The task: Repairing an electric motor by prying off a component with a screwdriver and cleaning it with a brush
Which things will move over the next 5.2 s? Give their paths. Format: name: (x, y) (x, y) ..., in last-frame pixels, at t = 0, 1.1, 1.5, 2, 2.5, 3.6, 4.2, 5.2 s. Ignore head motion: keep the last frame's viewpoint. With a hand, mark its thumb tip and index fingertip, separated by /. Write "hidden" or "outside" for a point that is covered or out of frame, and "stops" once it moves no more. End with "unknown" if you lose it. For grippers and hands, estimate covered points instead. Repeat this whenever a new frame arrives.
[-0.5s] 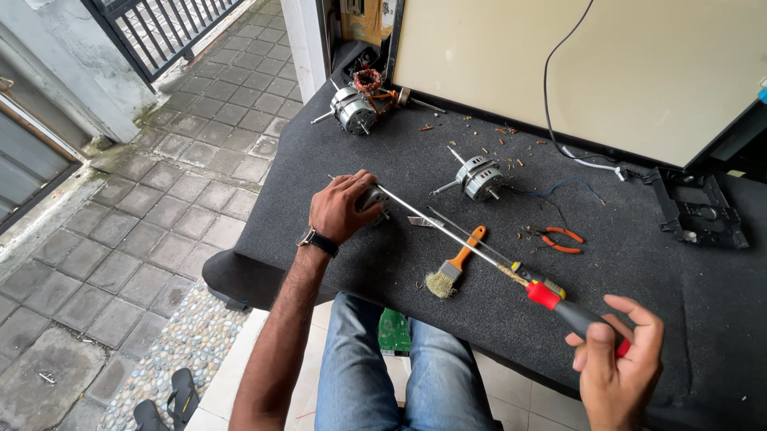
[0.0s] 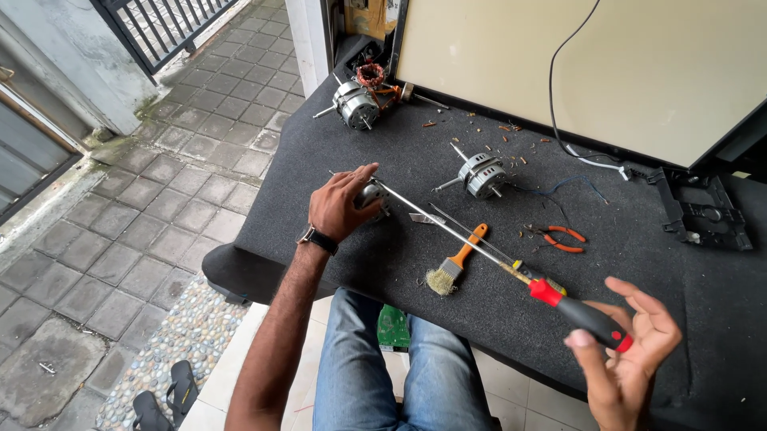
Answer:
long screwdriver with red and black handle: (515, 273) (500, 279) (515, 269) (514, 266) (511, 272) (511, 273) (508, 277) (517, 267)
right hand: (592, 333)/(634, 302) (597, 323)/(597, 310) (584, 325)/(602, 307) (581, 307)/(623, 293) (594, 326)/(631, 300) (577, 331)/(620, 300) (586, 337)/(624, 288) (596, 333)/(610, 310)

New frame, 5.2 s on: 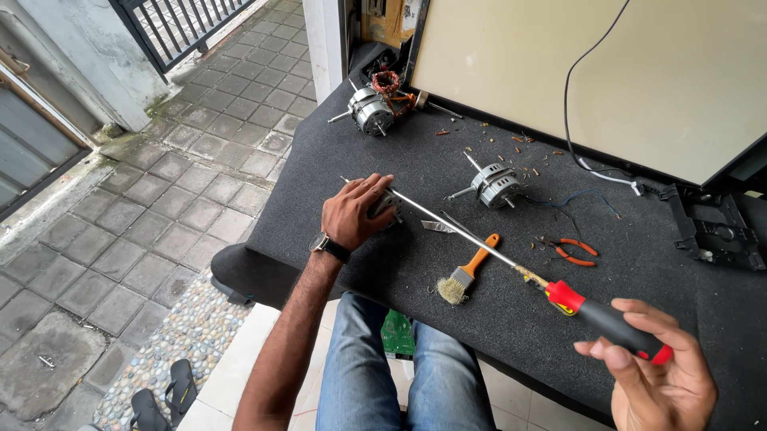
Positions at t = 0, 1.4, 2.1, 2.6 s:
long screwdriver with red and black handle: (535, 278) (531, 279) (516, 289) (521, 279)
right hand: (615, 348)/(630, 325) (615, 342)/(642, 313) (594, 349)/(623, 324) (598, 333)/(628, 328)

